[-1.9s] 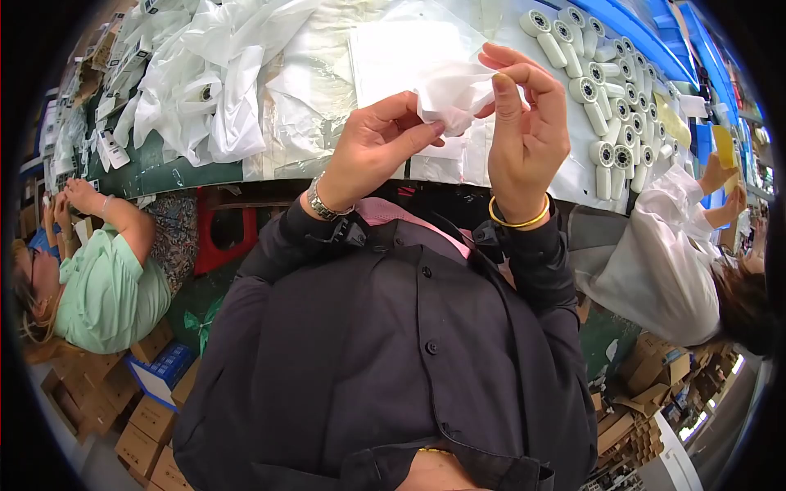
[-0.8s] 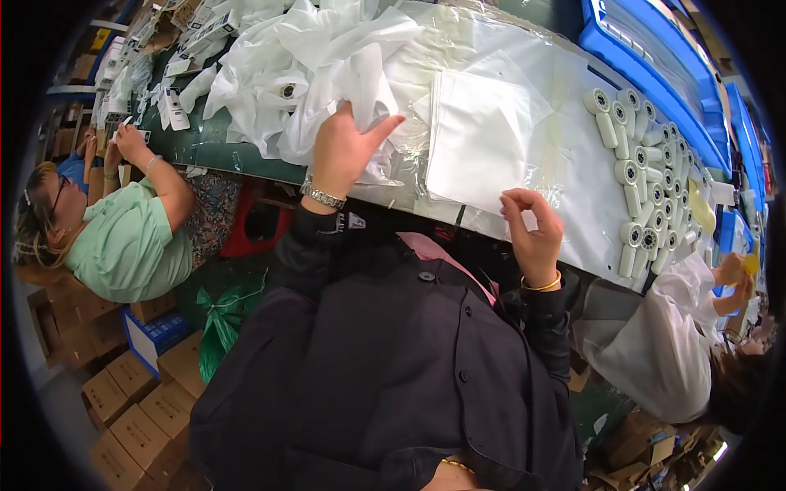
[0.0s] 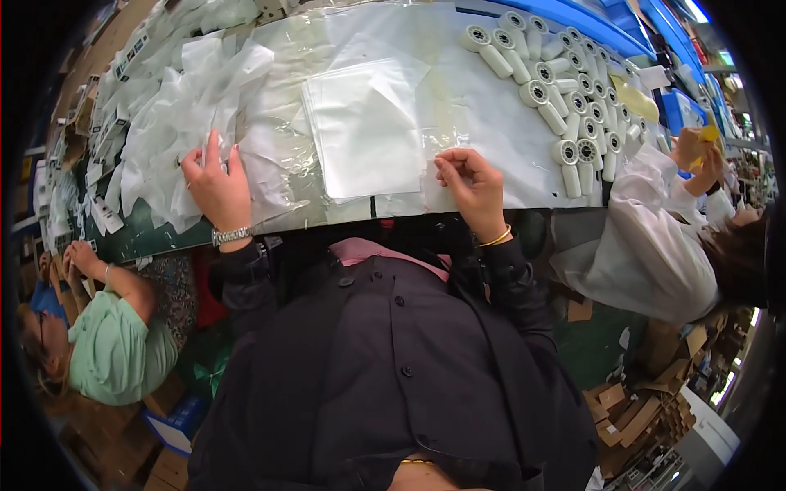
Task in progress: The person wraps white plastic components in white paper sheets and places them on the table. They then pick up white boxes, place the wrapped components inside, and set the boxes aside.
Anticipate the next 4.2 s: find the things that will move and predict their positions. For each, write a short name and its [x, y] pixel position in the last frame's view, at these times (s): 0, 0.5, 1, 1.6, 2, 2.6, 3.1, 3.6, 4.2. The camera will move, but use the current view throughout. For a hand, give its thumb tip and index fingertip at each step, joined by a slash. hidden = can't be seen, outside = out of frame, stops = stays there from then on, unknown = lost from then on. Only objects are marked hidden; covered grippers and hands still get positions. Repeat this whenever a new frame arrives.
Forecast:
white handheld mini fan: [488, 52] [488, 52] [471, 71] [414, 159] [425, 151] [412, 148] [406, 149] [396, 157] [396, 190]
thin white wrapper bag: [366, 131] [366, 131] [366, 131] [366, 131] [366, 131] [366, 131] [355, 120] stops
left hand: [229, 150]/[220, 130] [296, 153]/[292, 135] [323, 158]/[323, 143] [376, 183]/[370, 171] [379, 163]/[370, 148] [379, 160]/[370, 156] [377, 157]/[368, 155] [379, 155]/[369, 154] [364, 137]/[358, 139]
right hand: [441, 160]/[441, 156] [474, 50]/[491, 49] [444, 86]/[469, 68] [417, 195]/[437, 151] [427, 183]/[449, 147] [419, 177]/[441, 142] [411, 182]/[438, 141] [403, 184]/[427, 147] [406, 213]/[420, 171]

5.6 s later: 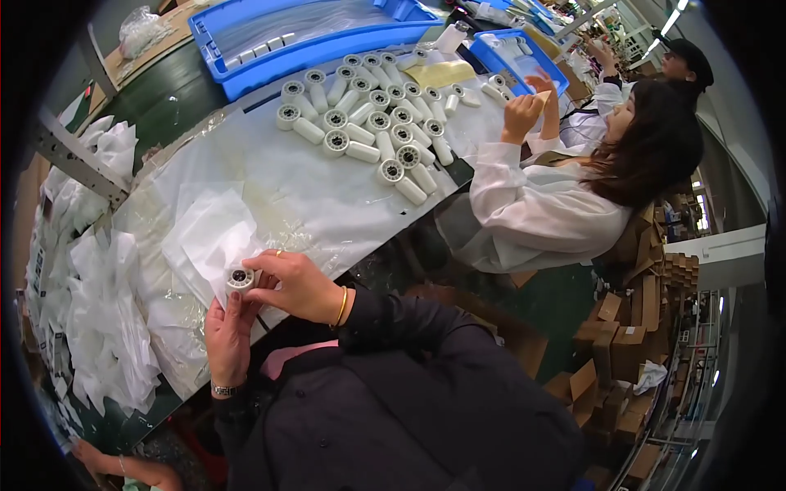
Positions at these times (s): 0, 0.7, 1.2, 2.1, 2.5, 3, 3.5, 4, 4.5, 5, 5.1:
white handheld mini fan: [238, 273] [240, 273] [232, 267] [134, 296] [132, 302] [127, 300] hidden hidden hidden hidden hidden
thin white wrapper bag: [221, 243] [237, 268] [232, 264] [131, 300] [131, 307] [123, 311] [123, 311] [123, 311] [123, 311] hidden hidden
white handheld mini fan: [403, 183] [403, 183] [403, 183] [403, 183] [403, 183] [403, 183] [403, 183] [370, 199] [265, 256] stops
left hand: [232, 293]/[243, 276] [241, 291]/[254, 277] [219, 282]/[239, 267] [167, 313]/[148, 291] [152, 316]/[142, 290] [163, 314]/[150, 295] [226, 305]/[221, 290] [226, 306]/[221, 292] [246, 298]/[240, 282] [251, 288]/[240, 277] [253, 285]/[242, 279]
right hand: [256, 293]/[247, 267] [245, 251]/[244, 242] [248, 347]/[241, 341] [315, 230]/[314, 223] [316, 228]/[314, 221] [305, 234]/[304, 228] [380, 187]/[402, 171] [346, 208]/[367, 190] [284, 277]/[276, 247] [277, 282]/[269, 248] [278, 281]/[271, 248]

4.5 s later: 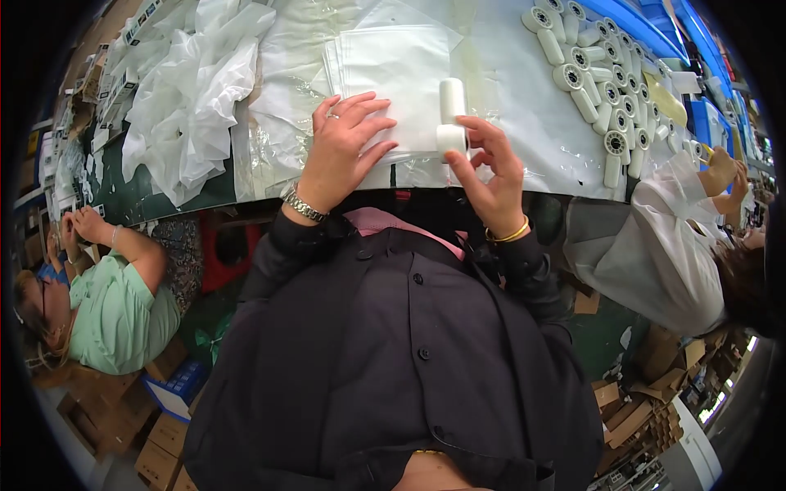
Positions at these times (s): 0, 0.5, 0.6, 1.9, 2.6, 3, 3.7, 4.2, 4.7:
white handheld mini fan: [452, 118] [442, 114] [443, 112] [432, 127] [463, 104] stops
thin white wrapper bag: [393, 86] [393, 86] [393, 86] [393, 87] [388, 90] [391, 102] [391, 92] stops
left hand: [390, 141]/[395, 122] [403, 136]/[398, 118] [406, 135]/[399, 120] [395, 114]/[386, 112] [395, 126]/[385, 124] [404, 143]/[395, 136] [413, 151]/[419, 139] [425, 156]/[430, 144] [375, 119]/[374, 113]
right hand: [453, 151]/[466, 118] [438, 150]/[456, 114] [438, 149]/[456, 114] [430, 161]/[456, 129] [425, 142]/[434, 133] [412, 130]/[406, 142] [430, 146]/[437, 167] [433, 150]/[439, 163] [460, 124]/[480, 103]

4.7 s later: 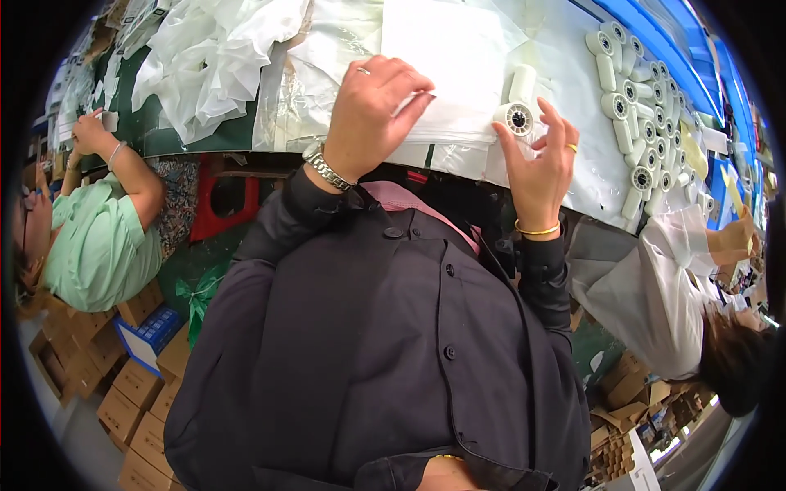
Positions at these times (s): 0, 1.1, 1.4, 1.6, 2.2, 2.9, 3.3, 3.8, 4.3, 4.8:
white handheld mini fan: [519, 103] [458, 133] [457, 127] [461, 117] [465, 106] [467, 71] [468, 69] [469, 75] [489, 101] [364, 81]
thin white wrapper bag: [445, 68] [453, 71] [449, 71] [448, 74] [452, 78] [445, 51] [470, 51] [455, 51] [467, 97] [311, 82]
left hand: [424, 93]/[426, 86] [441, 100]/[449, 92] [445, 111]/[459, 100] [425, 90]/[414, 47] [455, 131]/[466, 129] [456, 115]/[443, 109] [448, 116]/[435, 109] [459, 116]/[459, 96] [449, 81]/[465, 75] [389, 77]/[372, 30]
right hand: [506, 121]/[531, 105] [453, 167]/[476, 108] [447, 149]/[467, 98] [453, 140]/[476, 99] [464, 121]/[488, 93] [472, 111]/[480, 107] [480, 102]/[491, 102] [503, 87]/[509, 67] [520, 128]/[518, 114] [455, 139]/[458, 126]

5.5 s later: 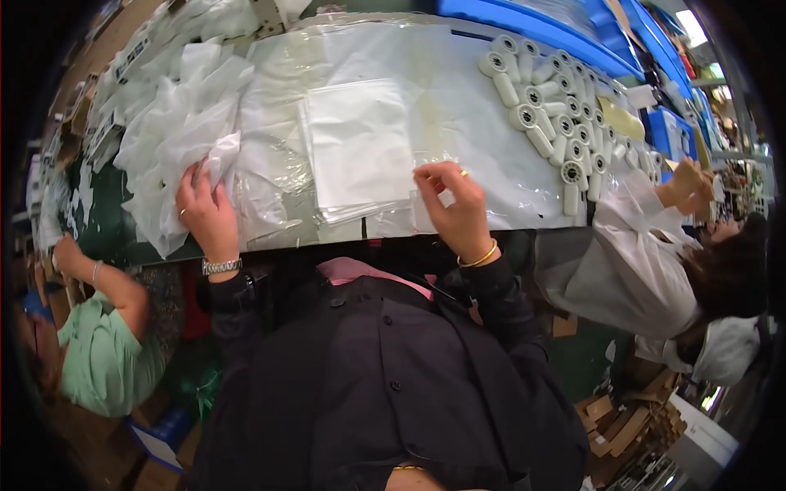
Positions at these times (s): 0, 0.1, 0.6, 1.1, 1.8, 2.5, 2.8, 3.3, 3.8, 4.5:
thin white wrapper bag: [219, 157] [220, 155] [215, 174] stops
white handheld mini fan: [533, 131] [533, 131] [517, 125] [515, 139] [430, 168] [413, 169] [422, 167] [426, 168] [430, 170] [420, 174]
left hand: [221, 180]/[208, 158] [223, 179]/[204, 155] [291, 172]/[290, 152] [318, 172]/[323, 161] [322, 170]/[326, 158] [329, 160]/[331, 144] [329, 182]/[329, 161] [310, 181]/[307, 162] [347, 178]/[350, 168] [349, 173]/[349, 161]
right hand: [427, 178]/[428, 167] [458, 158]/[466, 142] [481, 116]/[516, 120] [475, 128]/[503, 133] [404, 193]/[428, 168] [381, 197]/[408, 165] [389, 189]/[423, 162] [395, 186]/[424, 162] [408, 197]/[443, 170] [393, 207]/[425, 175]

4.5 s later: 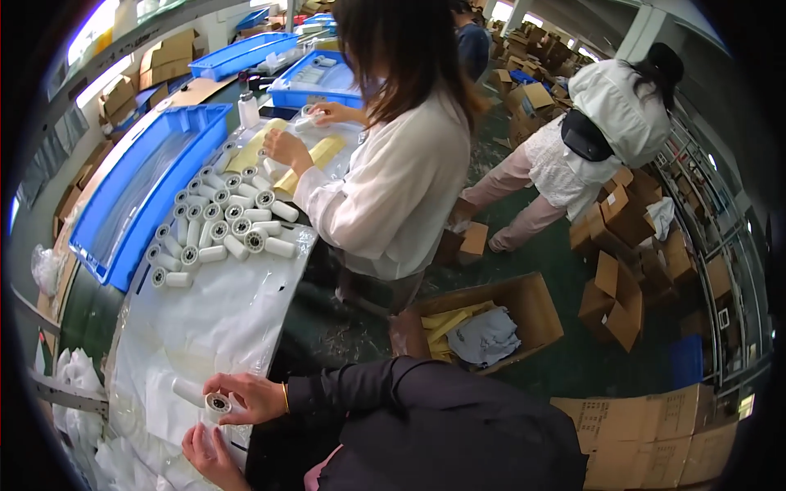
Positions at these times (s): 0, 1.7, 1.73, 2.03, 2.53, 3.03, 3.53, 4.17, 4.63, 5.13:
white handheld mini fan: [203, 396] [204, 411] [205, 414] [208, 419] [198, 400] [195, 400] [195, 400] [195, 400] [197, 403] [204, 409]
thin white wrapper bag: [178, 411] [183, 419] [183, 418] [182, 419] [186, 426] stops
left hand: [210, 433]/[202, 428] [215, 427]/[212, 430] [215, 426]/[213, 429] [207, 428]/[207, 431] [197, 434]/[197, 438] [205, 436]/[202, 439] [204, 439]/[197, 441] [208, 437]/[200, 438] [195, 447]/[195, 452] [202, 438]/[200, 442]
right hand: [228, 423]/[209, 390] [229, 421]/[206, 389] [231, 424]/[208, 394] [233, 427]/[212, 402] [212, 410]/[200, 391] [203, 433]/[215, 440] [200, 430]/[214, 432] [203, 427]/[214, 431] [213, 416]/[205, 402] [224, 417]/[207, 400]

